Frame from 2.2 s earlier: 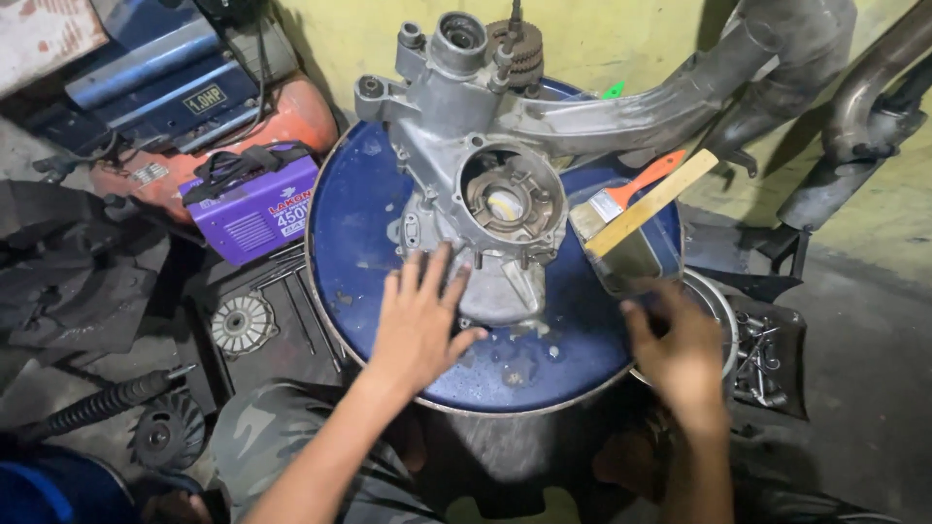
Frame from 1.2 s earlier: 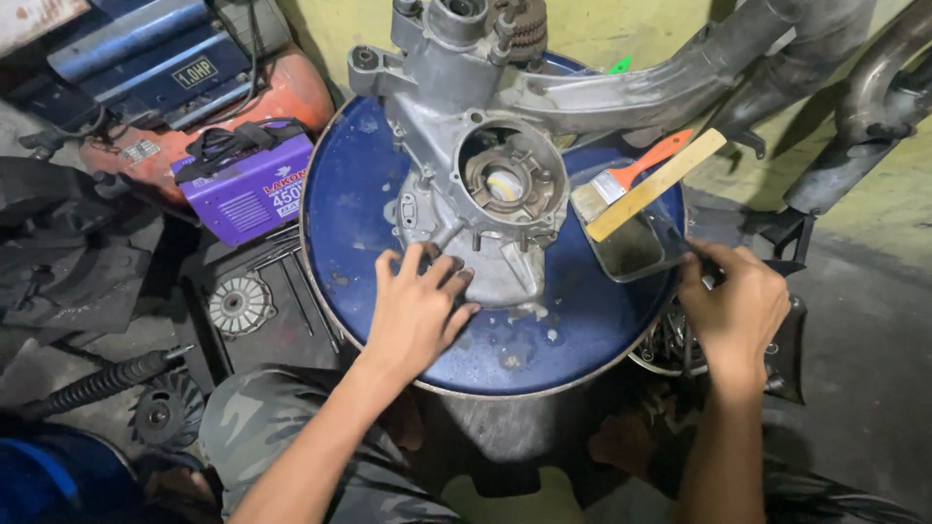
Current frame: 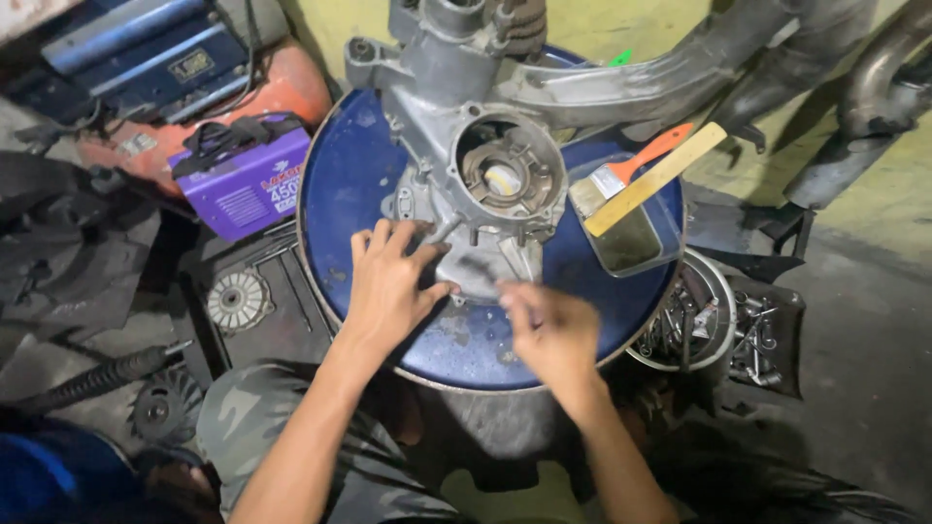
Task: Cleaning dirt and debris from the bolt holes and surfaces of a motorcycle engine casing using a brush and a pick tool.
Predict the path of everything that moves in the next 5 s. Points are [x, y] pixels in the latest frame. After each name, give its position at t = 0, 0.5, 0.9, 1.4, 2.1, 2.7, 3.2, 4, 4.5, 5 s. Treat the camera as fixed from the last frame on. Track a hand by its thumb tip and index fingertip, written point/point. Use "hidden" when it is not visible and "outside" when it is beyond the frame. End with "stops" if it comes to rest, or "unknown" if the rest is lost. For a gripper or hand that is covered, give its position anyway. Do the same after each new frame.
small black toothbrush-style brush: [513, 293] [531, 274] [507, 292] [517, 279] [502, 292] [494, 291] [501, 290] [527, 267] [518, 297] [528, 313]
right hand: [504, 292]/[503, 296] [545, 285]/[540, 288] [518, 305]/[509, 298] [530, 295]/[523, 289] [512, 300]/[504, 294] [509, 307]/[498, 297] [516, 301]/[506, 297] [543, 283]/[536, 275] [533, 314]/[526, 305] [537, 326]/[531, 320]

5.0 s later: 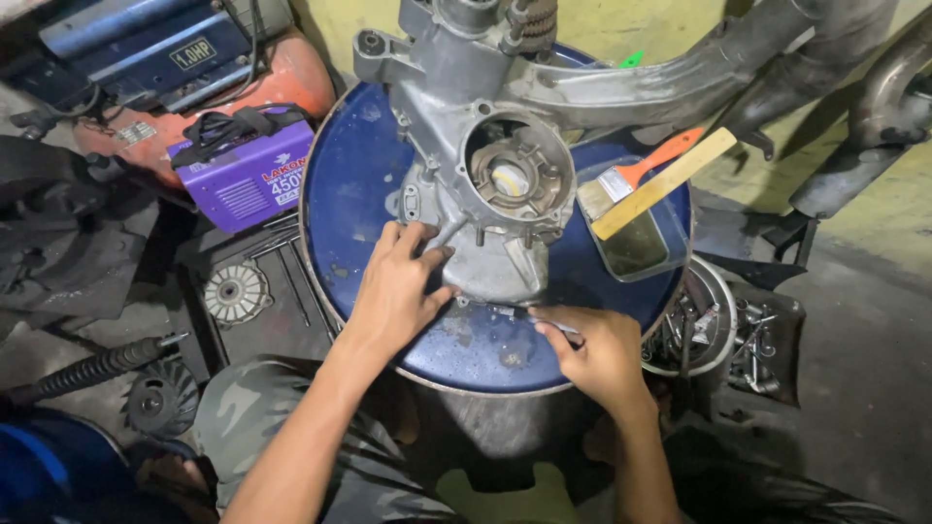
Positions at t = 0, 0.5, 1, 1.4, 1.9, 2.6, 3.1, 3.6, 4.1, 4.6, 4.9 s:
small black toothbrush-style brush: [533, 316] [633, 284] [676, 241] stops
wooden-handled wire brush: [664, 183] [664, 183] [664, 183] [663, 184] [738, 175] [716, 191] [782, 215] [531, 328] [503, 312] [510, 326] [509, 327]
left hand: [456, 296]/[450, 256] [474, 300]/[446, 257] [476, 297]/[450, 251] [464, 297]/[451, 256] [462, 296]/[449, 258] [454, 296]/[445, 262] [459, 296]/[449, 262] [448, 287]/[441, 260] stops
right hand: [540, 328]/[534, 322] [628, 289]/[624, 283] [704, 195]/[707, 159] [703, 163]/[747, 134] [796, 138]/[799, 121] [742, 169]/[744, 139] [741, 184]/[742, 175] [564, 368]/[584, 372] [516, 374]/[507, 324] [522, 394]/[511, 332] [509, 385]/[505, 328]

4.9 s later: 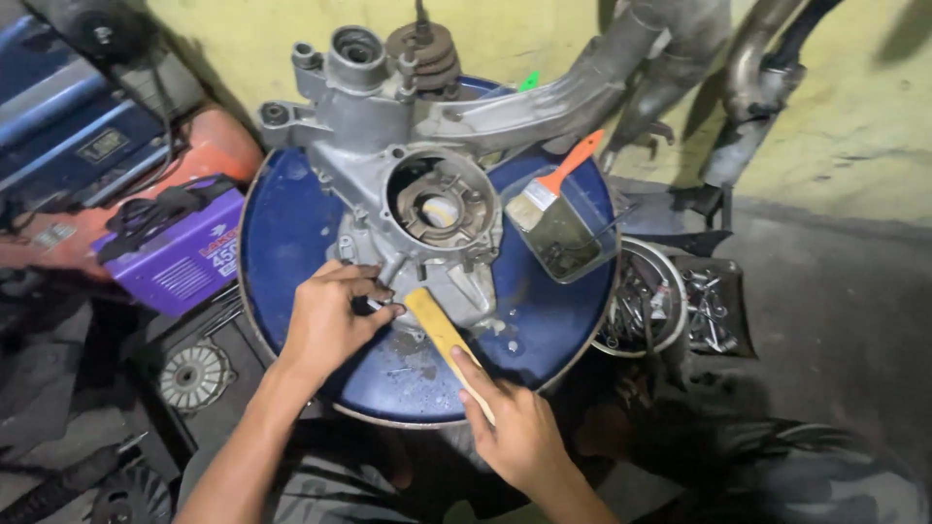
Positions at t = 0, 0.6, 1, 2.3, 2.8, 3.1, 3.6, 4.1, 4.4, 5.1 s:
wooden-handled wire brush: [450, 348] [439, 324] [446, 336] [433, 327] [450, 345] [440, 332] [448, 329] [445, 333] [445, 338] [454, 317]
left hand: [392, 316]/[383, 296] [393, 318]/[391, 297] [391, 324]/[383, 298] [388, 323]/[384, 298] [390, 313]/[377, 280] [388, 310]/[377, 283] [391, 301]/[376, 272] [382, 302]/[380, 288] [370, 300]/[377, 292] [357, 293]/[369, 284]
right hand: [471, 402]/[455, 348] [465, 374]/[444, 327] [473, 387]/[451, 336] [468, 384]/[448, 330] [474, 399]/[452, 343] [464, 382]/[447, 329] [480, 383]/[455, 326] [481, 387]/[453, 332] [480, 390]/[452, 336] [504, 367]/[477, 335]

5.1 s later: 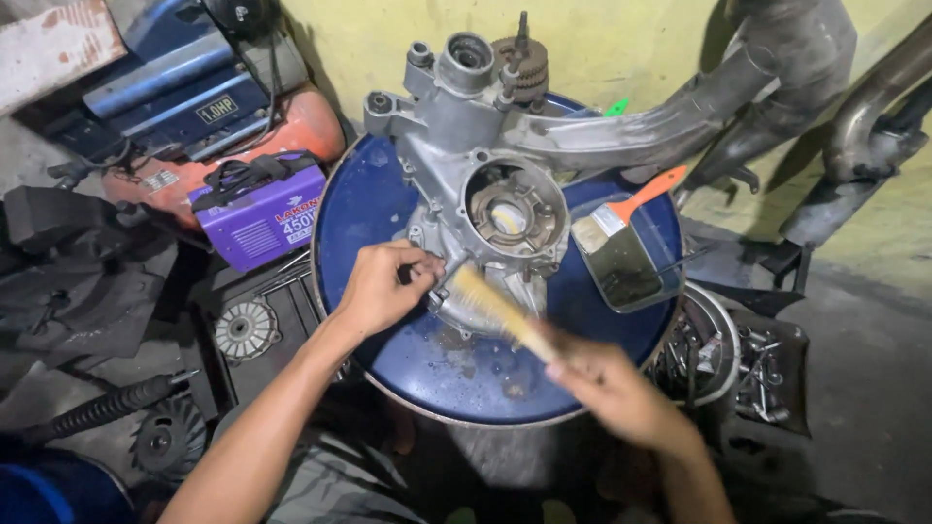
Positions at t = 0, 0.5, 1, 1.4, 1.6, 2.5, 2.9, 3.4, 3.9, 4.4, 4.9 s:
wooden-handled wire brush: [510, 317] [574, 274] [524, 307] [546, 310] [546, 333] [545, 331] [526, 324] [515, 319] [529, 321] [516, 321] [504, 317]
left hand: [424, 276]/[436, 270] [466, 279]/[470, 265] [446, 294]/[449, 274] [455, 305]/[456, 275] [463, 311]/[463, 275] [459, 325]/[468, 285] [449, 320]/[460, 288] [446, 312]/[449, 289] [454, 309]/[451, 289] [456, 307]/[452, 285] [455, 294]/[444, 265]
right hand: [552, 375]/[530, 339] [612, 307]/[573, 273] [583, 331]/[551, 289] [582, 353]/[548, 311] [581, 361]/[547, 320] [584, 367]/[546, 321] [563, 368]/[532, 321] [550, 362]/[520, 316] [565, 361]/[533, 315] [550, 368]/[519, 317] [532, 368]/[519, 316]

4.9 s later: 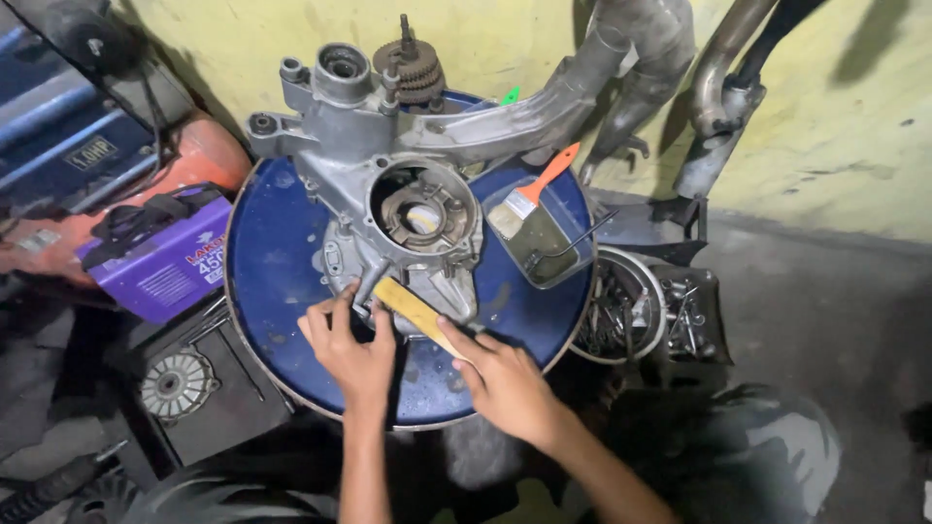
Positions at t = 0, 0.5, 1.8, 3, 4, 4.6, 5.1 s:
wooden-handled wire brush: [428, 320] [439, 335] [442, 329] [451, 312] [438, 312] [443, 300] [444, 303]
left hand: [376, 307]/[357, 281] [373, 314]/[348, 294] [380, 311]/[354, 291] [390, 300]/[364, 277] [387, 296]/[360, 274] [408, 298]/[390, 278] [412, 304]/[394, 282]
right hand: [465, 364]/[442, 316] [474, 377]/[446, 336] [475, 372]/[451, 326] [488, 350]/[458, 308] [464, 348]/[439, 314] [482, 329]/[453, 307] [478, 331]/[453, 306]

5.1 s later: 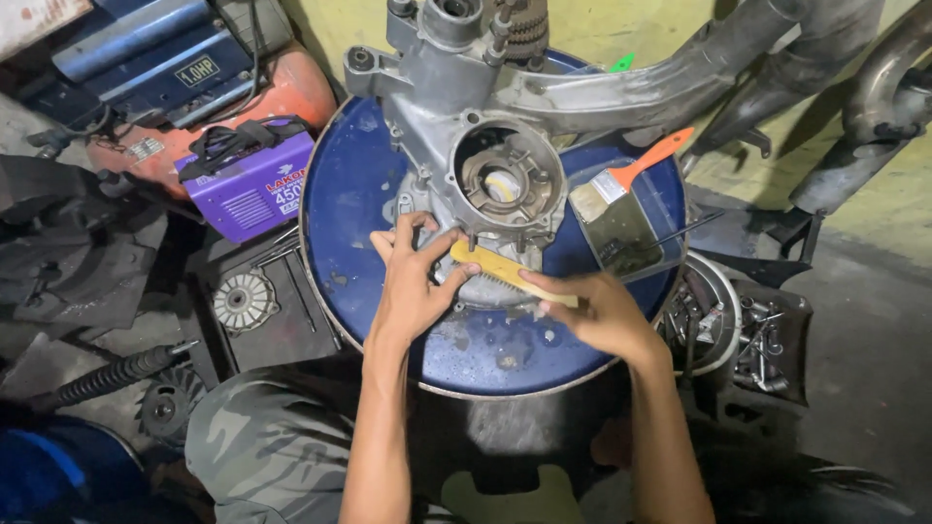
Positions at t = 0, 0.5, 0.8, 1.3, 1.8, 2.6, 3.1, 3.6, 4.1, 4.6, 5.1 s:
wooden-handled wire brush: [513, 275] [501, 290] [482, 297] [530, 278] [516, 297] [519, 274] [496, 283] [517, 274] [511, 281] [501, 288] [504, 294]
left hand: [481, 269]/[466, 244] [469, 262]/[468, 235] [451, 261]/[455, 222] [461, 261]/[449, 224] [462, 260]/[448, 223] [462, 258]/[449, 222] [467, 256]/[462, 224] [461, 251]/[465, 226] [462, 260]/[455, 229] [459, 252]/[451, 223] [453, 269]/[444, 227]
right hand: [543, 311]/[522, 280] [517, 342]/[490, 299] [482, 367]/[481, 298] [562, 318]/[554, 289] [543, 363]/[533, 338] [569, 319]/[528, 291] [503, 338]/[501, 288] [553, 325]/[520, 283] [532, 357]/[501, 294] [525, 351]/[497, 297] [518, 353]/[502, 307]

